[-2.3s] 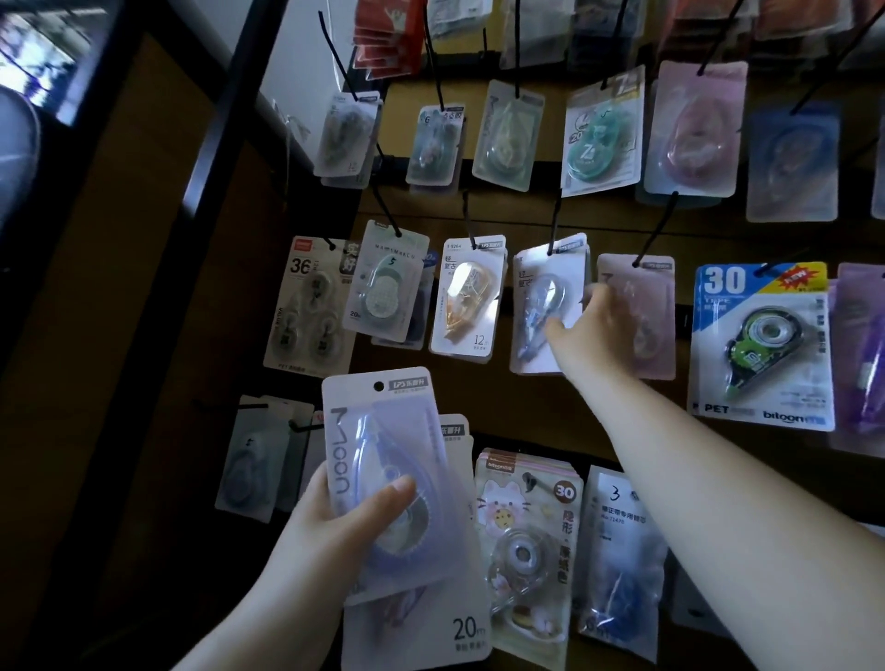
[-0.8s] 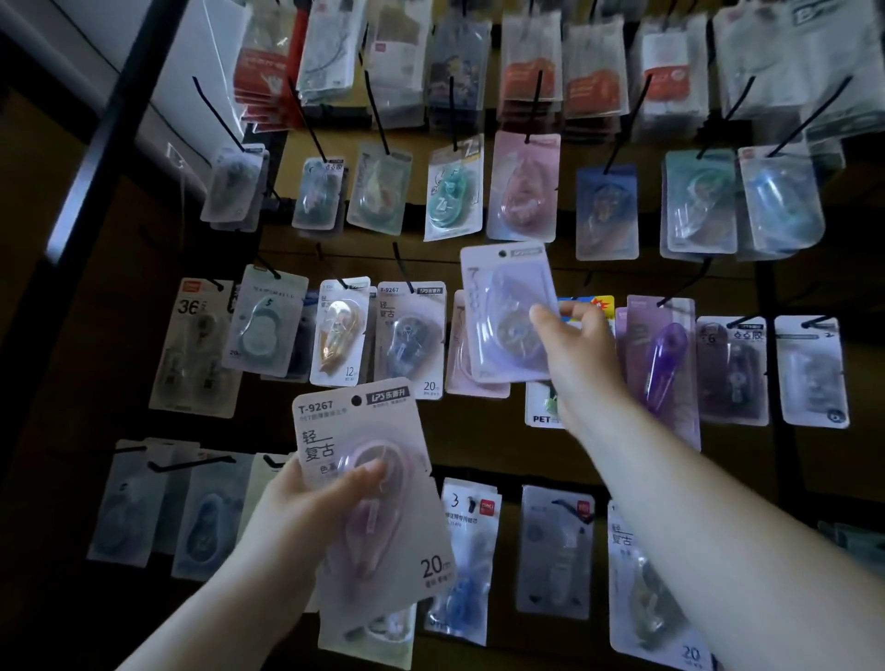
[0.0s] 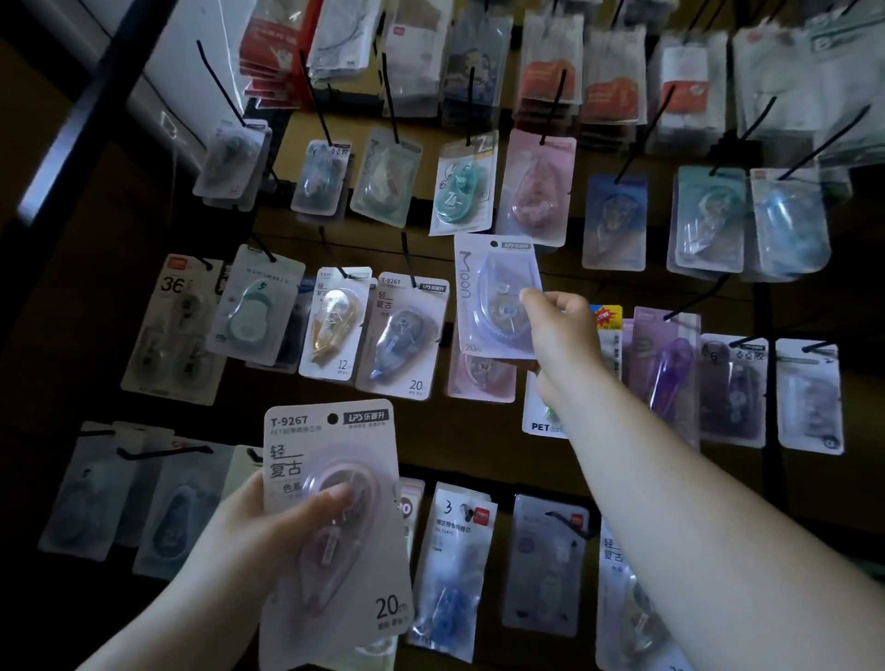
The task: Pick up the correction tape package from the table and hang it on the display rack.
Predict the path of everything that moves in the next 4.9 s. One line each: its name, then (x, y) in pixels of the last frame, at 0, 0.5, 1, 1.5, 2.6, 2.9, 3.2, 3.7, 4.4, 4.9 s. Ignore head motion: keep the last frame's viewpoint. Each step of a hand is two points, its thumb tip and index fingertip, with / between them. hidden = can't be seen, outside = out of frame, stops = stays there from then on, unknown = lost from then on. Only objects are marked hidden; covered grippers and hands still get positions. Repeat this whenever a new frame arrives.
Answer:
lavender Moon correction tape package: (499, 296) (507, 299) (510, 302) (510, 298) (491, 342) (475, 345) (449, 356) stops
pink correction tape on white card: (336, 533) (345, 531) (350, 536) (352, 537) (323, 531) (332, 530) (341, 486) (375, 350) (398, 295) (397, 325)
left hand: (355, 497)/(350, 474) (362, 491)/(357, 470) (369, 504)/(363, 473) (386, 517)/(364, 476) (341, 504)/(341, 471) (352, 505)/(350, 469) (359, 466)/(352, 434) (354, 398)/(324, 322) (376, 335)/(352, 277) (370, 360)/(350, 303)
right hand: (523, 291)/(528, 291) (529, 291)/(540, 289) (541, 292)/(543, 294) (534, 287)/(539, 298) (505, 342)/(518, 337) (477, 360)/(502, 334) (382, 403)/(385, 420) (426, 294)/(421, 307) (448, 244)/(451, 216) (437, 292)/(446, 261)

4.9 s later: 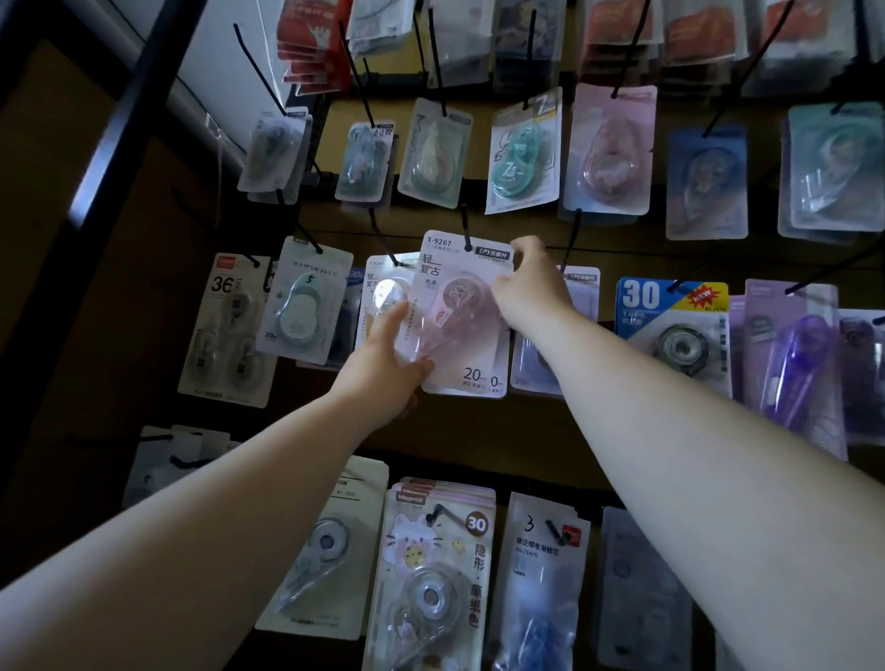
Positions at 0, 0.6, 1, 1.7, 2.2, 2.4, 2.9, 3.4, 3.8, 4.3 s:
pink correction tape on white card: (458, 313) (466, 320) (491, 326) hidden hidden hidden hidden hidden hidden hidden
left hand: (430, 354)/(404, 291) (439, 365)/(409, 312) (446, 433)/(455, 425) outside outside outside outside outside outside outside
right hand: (502, 273)/(509, 238) (506, 330)/(513, 285) (550, 401)/(532, 372) outside outside outside outside outside outside outside

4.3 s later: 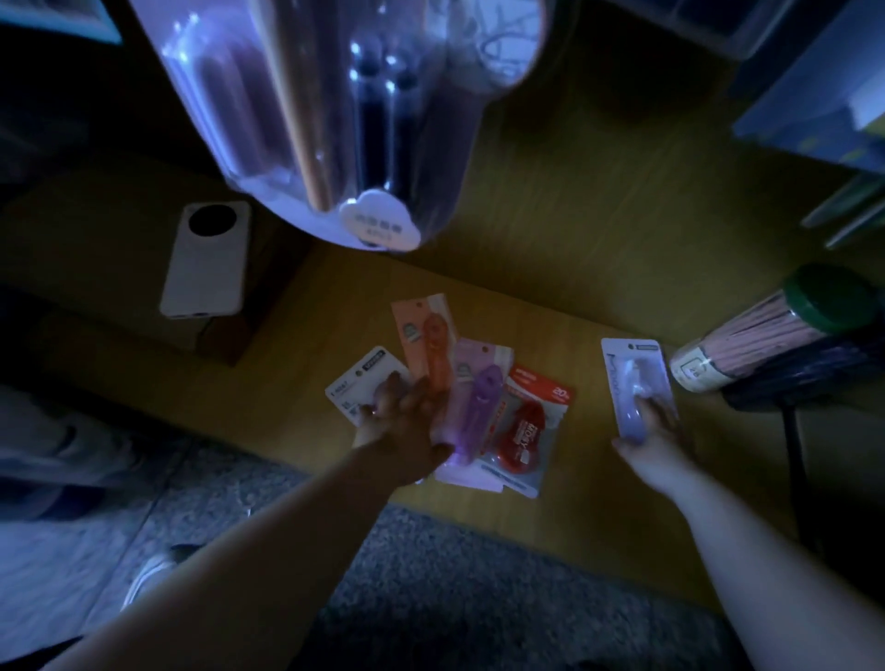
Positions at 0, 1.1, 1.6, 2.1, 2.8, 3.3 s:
pink correction tape on white card: (376, 398) (406, 502) (390, 507) (376, 497) (369, 432) (332, 393)
orange correction tape package: (430, 349) (438, 426) (419, 431) (413, 452) (313, 468) (271, 445)
purple correction tape on pink card: (477, 414) (477, 414) (477, 414) (477, 414) (398, 511) (369, 483)
red correction tape package: (524, 433) (524, 433) (524, 433) (524, 433) (524, 433) (517, 466)
left hand: (452, 440)/(444, 377) (411, 494)/(411, 498) (397, 517)/(385, 513) (379, 503)/(365, 499) (384, 478)/(373, 485) (342, 453)/(328, 463)
right hand: (608, 436)/(631, 391) (434, 476)/(452, 405) (421, 474)/(449, 423) (440, 480)/(438, 458) (405, 484)/(382, 462) (437, 444)/(448, 415)

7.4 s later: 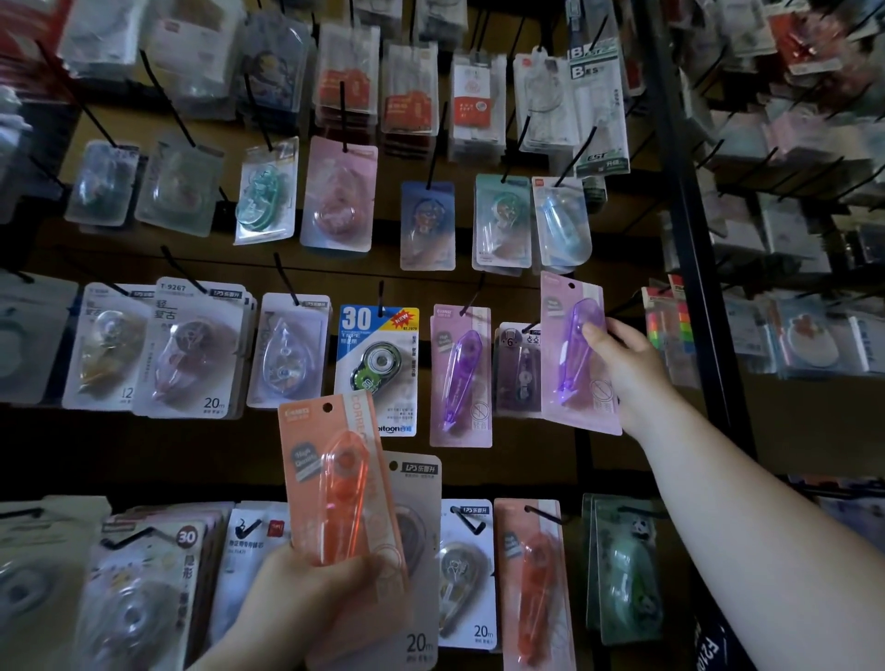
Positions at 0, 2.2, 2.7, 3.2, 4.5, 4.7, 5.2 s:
pink correction tape on white card: (411, 553) (385, 550) (379, 547) (379, 549) (365, 544) stops
orange correction tape package: (344, 515) (318, 512) (310, 509) (309, 511) stops
purple correction tape on pink card: (578, 353) (504, 336) (503, 349) (512, 341) (516, 320) (522, 329) (482, 371)
left hand: (399, 589)/(371, 572) (358, 563)/(340, 558) (356, 556)/(340, 550) (351, 561)/(334, 559) (349, 546)/(330, 546) (343, 558)/(327, 555) (358, 558)/(335, 539)
right hand: (574, 322)/(588, 316) (501, 302)/(513, 292) (499, 311)/(512, 300) (506, 311)/(510, 309) (510, 290)/(511, 296) (509, 296)/(511, 308) (485, 344)/(497, 328)

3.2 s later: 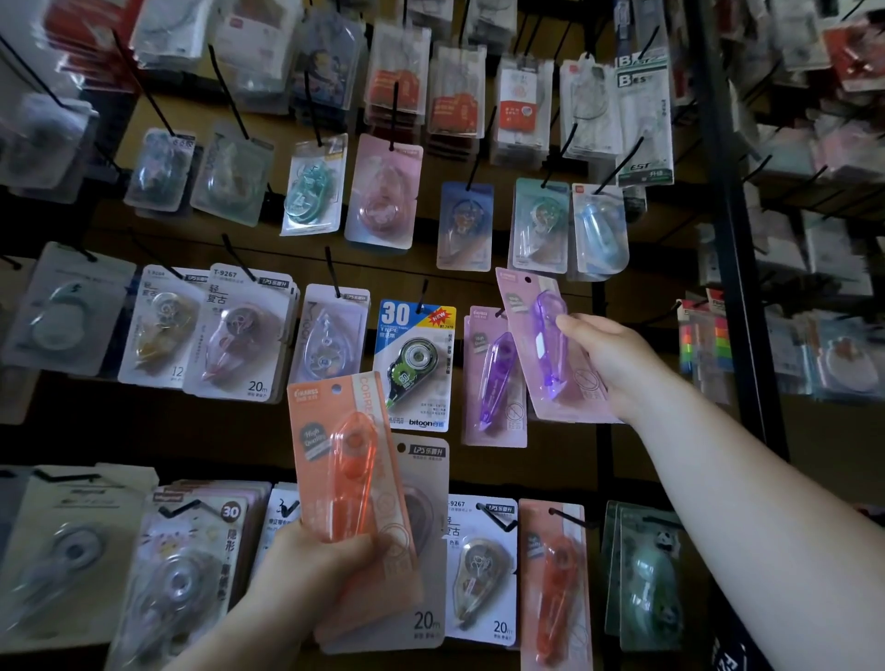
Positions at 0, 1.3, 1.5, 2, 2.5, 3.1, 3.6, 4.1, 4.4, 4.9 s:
pink correction tape on white card: (419, 537) (408, 531) (410, 533) (407, 530) (405, 537) outside outside outside outside outside
orange correction tape package: (354, 495) (343, 491) (343, 494) (345, 492) (342, 502) (382, 559) (425, 570) (599, 571) (669, 629) (649, 629)
purple correction tape on pink card: (555, 346) (559, 326) (564, 335) (518, 373) (493, 375) stops
left hand: (392, 546)/(377, 543) (392, 532)/(375, 530) (384, 543)/(371, 538) (399, 545)/(377, 525) (386, 541)/(379, 522) (436, 610)/(420, 589) (453, 642)/(423, 602) outside/(466, 664) outside/(477, 664) outside/(460, 647)
right hand: (550, 316)/(551, 314) (554, 295)/(552, 301) (553, 302)/(551, 313) (522, 347)/(533, 332) (515, 368)/(536, 346) (402, 488)/(396, 487) (462, 519)/(457, 505) (628, 548)/(618, 537) (676, 585)/(653, 529) (645, 570)/(622, 521)

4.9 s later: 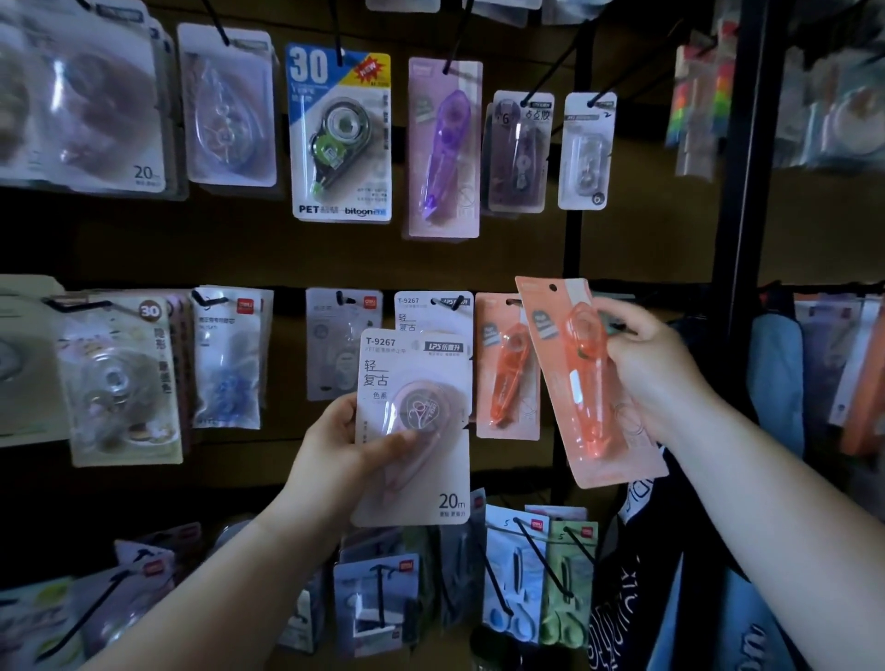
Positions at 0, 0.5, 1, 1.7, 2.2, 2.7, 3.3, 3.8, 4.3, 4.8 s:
pink correction tape on white card: (412, 427) (413, 426) (407, 432) (422, 425) (467, 388) (473, 386) (479, 382) (479, 379) (456, 385) (435, 360)
orange correction tape package: (589, 382) (572, 396) (526, 377) (529, 307) stops
left hand: (420, 437)/(405, 407) (422, 436)/(406, 401) (412, 445)/(403, 409) (424, 434)/(413, 396) (465, 403)/(438, 353) (471, 397)/(417, 304) (479, 383)/(432, 299) (482, 383)/(434, 298) (457, 403)/(409, 320) (434, 381)/(394, 342)
right hand: (593, 335)/(576, 294) (585, 343)/(573, 306) (553, 348)/(544, 308) (450, 366)/(434, 391) (496, 328)/(481, 346) (497, 325)/(478, 326) (492, 323)/(486, 335) (492, 323)/(486, 325) (481, 330)/(468, 348) (464, 325)/(453, 342)

